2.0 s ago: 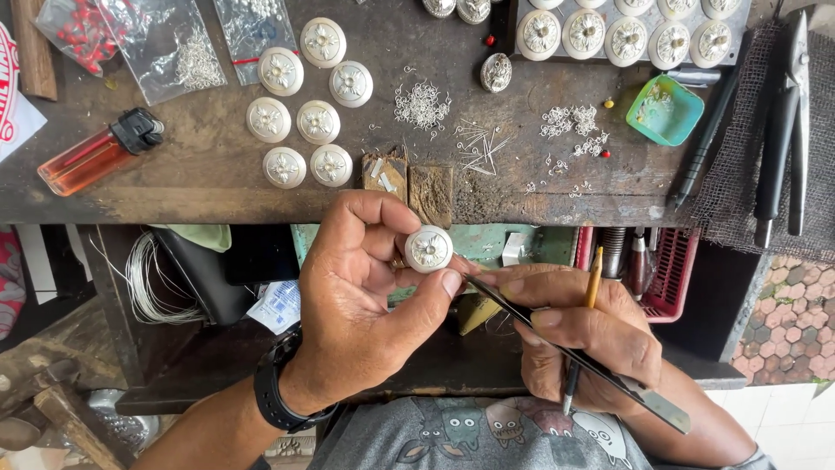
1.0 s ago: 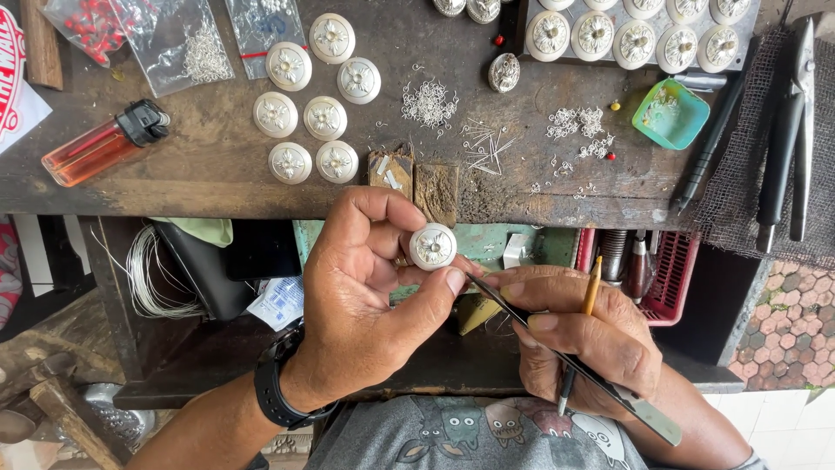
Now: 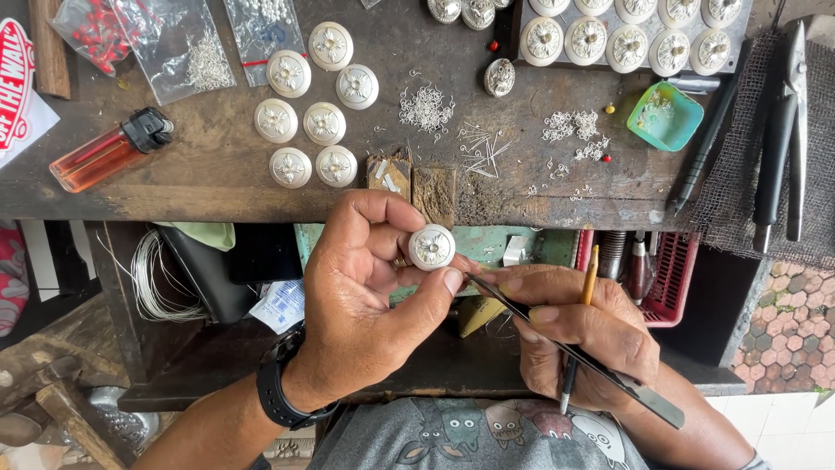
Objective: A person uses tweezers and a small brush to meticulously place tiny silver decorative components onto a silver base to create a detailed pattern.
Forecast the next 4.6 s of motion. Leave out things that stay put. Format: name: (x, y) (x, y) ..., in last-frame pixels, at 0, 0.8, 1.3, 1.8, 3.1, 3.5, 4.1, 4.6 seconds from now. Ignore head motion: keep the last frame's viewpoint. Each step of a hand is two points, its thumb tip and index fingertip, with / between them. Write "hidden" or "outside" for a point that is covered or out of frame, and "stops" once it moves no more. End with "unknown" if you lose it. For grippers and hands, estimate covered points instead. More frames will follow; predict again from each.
round silver ornament base: (431, 247) (437, 252) (463, 258) stops
dark metal tweezers: (574, 350) (588, 339) (614, 307) (599, 315) (595, 330) (593, 328) stops
small thin brush: (581, 329) (588, 327) (613, 308) (596, 315) stops
left hand: (457, 271)/(416, 230) (461, 276)/(421, 237) (477, 290)/(458, 233) (476, 294)/(451, 243) stops
right hand: (545, 322)/(504, 292) (540, 321)/(543, 321) (563, 298)/(570, 304) (547, 305)/(562, 308) (544, 313)/(546, 317) (544, 315)/(542, 318) (546, 312)/(546, 314) (550, 308)/(553, 314)

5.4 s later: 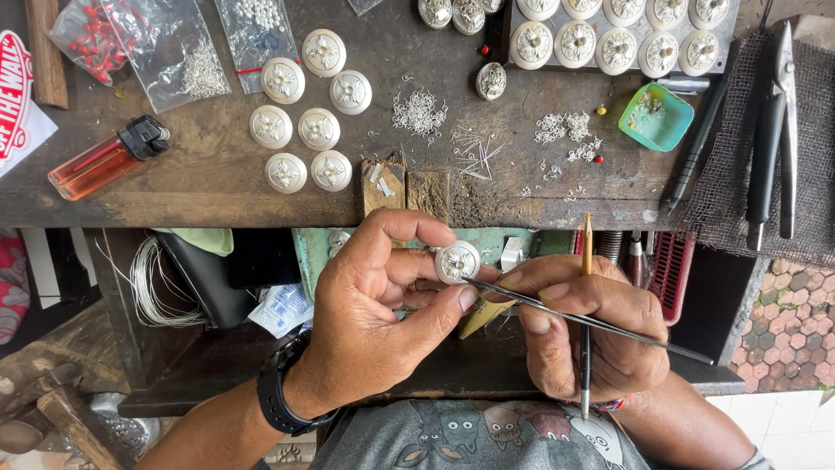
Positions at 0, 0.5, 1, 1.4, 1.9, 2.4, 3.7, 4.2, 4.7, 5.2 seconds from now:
round silver ornament base: (457, 262) (458, 261) (451, 257) (459, 274) (483, 279) (478, 261) hidden hidden (434, 270) (433, 270)
dark metal tweezers: (588, 321) (590, 316) (665, 263) (827, 251) outside outside (829, 118) stops
small thin brush: (586, 316) (588, 314) (675, 304) outside outside outside (787, 162) (780, 161) (805, 172) (776, 162)
left hand: (470, 294)/(449, 245) (471, 293)/(453, 244) (455, 287)/(455, 234) (455, 301)/(470, 250) (489, 307)/(488, 250) (489, 295)/(481, 228) unknown
right hand: (544, 309)/(547, 315) (543, 308)/(543, 314) (642, 291)/(660, 275) (831, 310)/outside outside outside (770, 117)/(764, 121) (757, 118)/(762, 118) (769, 130)/(778, 129) (748, 123)/(756, 121)

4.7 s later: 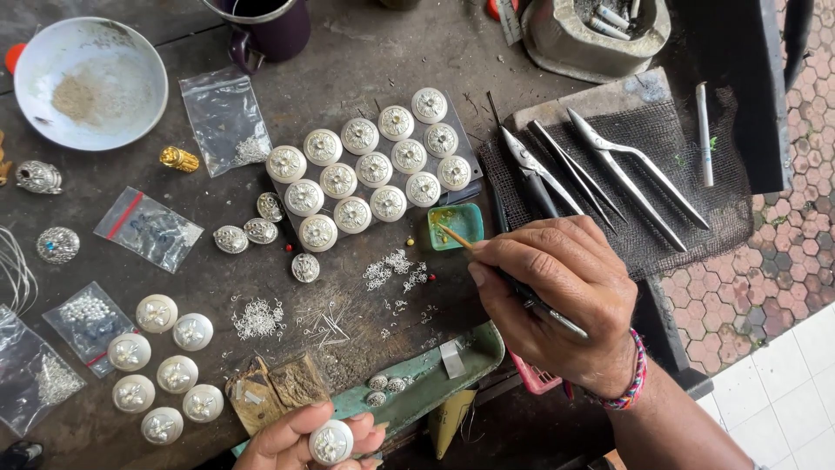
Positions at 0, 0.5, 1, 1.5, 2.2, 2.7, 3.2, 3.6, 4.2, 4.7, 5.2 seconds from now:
round silver ornament base: (330, 443) (331, 441) (333, 442) (329, 436) (327, 444) (317, 454) (290, 463) stops
small thin brush: (514, 281) (497, 276) (499, 276) (531, 291) (502, 290) (521, 348) outside outside outside outside outside
left hand: (304, 463)/(323, 411) (311, 466)/(327, 412) outside/(329, 412) (349, 467)/(334, 401) (349, 464)/(330, 408) outside/(320, 419) outside/(289, 431) outside/(289, 437) outside/(291, 436) outside/(290, 435) outside/(291, 430)
right hand: (473, 258)/(477, 256) (462, 254)/(466, 251) (465, 253)/(469, 254) (492, 266)/(492, 271) (468, 265)/(469, 272) (479, 324)/(476, 318) outside outside outside outside outside

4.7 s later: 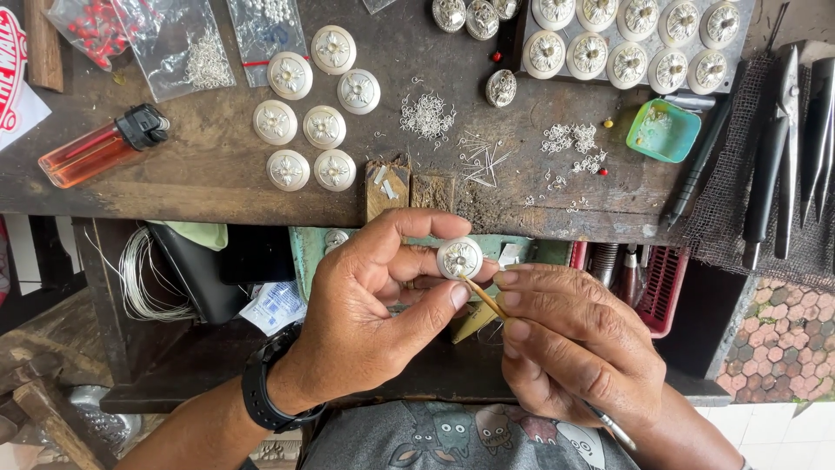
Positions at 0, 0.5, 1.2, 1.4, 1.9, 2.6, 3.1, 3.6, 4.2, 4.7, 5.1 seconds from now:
round silver ornament base: (459, 258) (460, 257) (462, 256) (469, 257) (484, 261) (483, 259) (478, 257) (476, 256) (476, 257) (480, 257) (457, 257)
dark metal tweezers: (821, 144) (821, 144) (821, 144) (821, 144) (821, 144) outside (657, 255) (660, 233) (638, 237) (646, 256) (598, 359)
small thin brush: (549, 362) (551, 358) (553, 360) (583, 366) outside outside (685, 239) (693, 217) (668, 220) (675, 247) (600, 331)
left hand: (465, 291)/(465, 234) (465, 291)/(469, 230) (467, 289)/(467, 230) (477, 290)/(476, 231) (494, 293)/(485, 234) (492, 291)/(485, 233) (489, 284)/(480, 232) (489, 280)/(478, 229) (489, 281)/(480, 231) (492, 286)/(482, 232) (471, 288)/(457, 229)
right hand: (513, 345)/(516, 329) (514, 348)/(515, 326) (517, 346)/(514, 332) (542, 349)/(543, 338) outside outside (639, 222)/(661, 215) (648, 203)/(665, 191) (621, 205)/(637, 196) (630, 229)/(634, 223) (562, 336)/(565, 338)

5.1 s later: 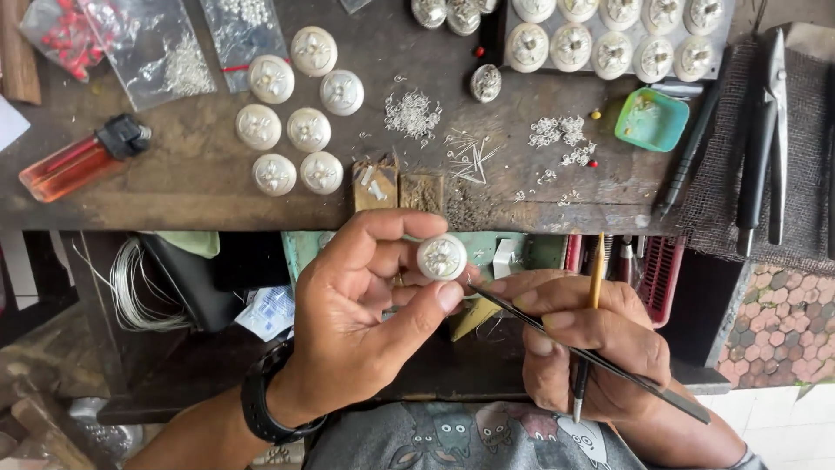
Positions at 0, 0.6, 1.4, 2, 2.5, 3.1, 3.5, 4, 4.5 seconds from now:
dark metal tweezers: (590, 354) (586, 295) (580, 299) (578, 342) (578, 345) (572, 359) (571, 356) (574, 369) (575, 359)
small thin brush: (588, 326) (589, 296) (584, 296) (576, 321) (574, 322) (571, 329) (566, 327) (575, 337) (574, 329)
right hand: (550, 333)/(554, 335) (558, 301)/(577, 289) (554, 300)/(567, 293) (533, 330)/(541, 338) (535, 331)/(541, 330) (539, 344)/(547, 339) (538, 336)/(542, 339) (537, 342)/(496, 303) (539, 337)/(532, 331)

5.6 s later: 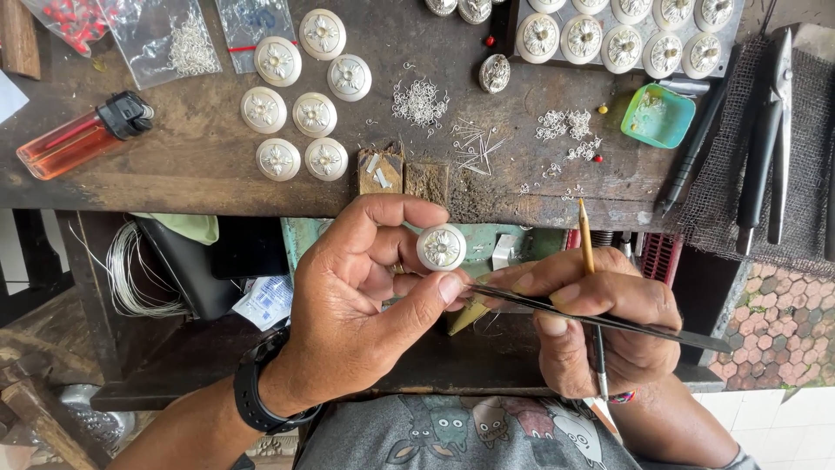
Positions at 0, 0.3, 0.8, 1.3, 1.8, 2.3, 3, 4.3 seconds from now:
round silver ornament base: (441, 247) (443, 248) (443, 248) (447, 250) (448, 250) (450, 255) (457, 256) (470, 259)
dark metal tweezers: (598, 319) (598, 316) (596, 306) (600, 300) (606, 308) (601, 308) (599, 279) (594, 252)
small thin brush: (594, 300) (592, 299) (590, 294) (589, 289) (598, 296) (596, 296) (600, 286) (605, 271)
left hand: (459, 282)/(439, 220) (460, 280)/(442, 222) (459, 281)/(442, 223) (463, 287)/(447, 225) (465, 284)/(445, 224) (465, 287)/(445, 229) (470, 286)/(451, 231) (475, 293)/(473, 232)
right hand: (547, 311)/(556, 330) (547, 307)/(551, 328) (553, 299)/(557, 293) (557, 301)/(564, 294) (556, 305)/(565, 301) (555, 301)/(561, 298) (568, 286)/(582, 269) (569, 272)/(570, 253)

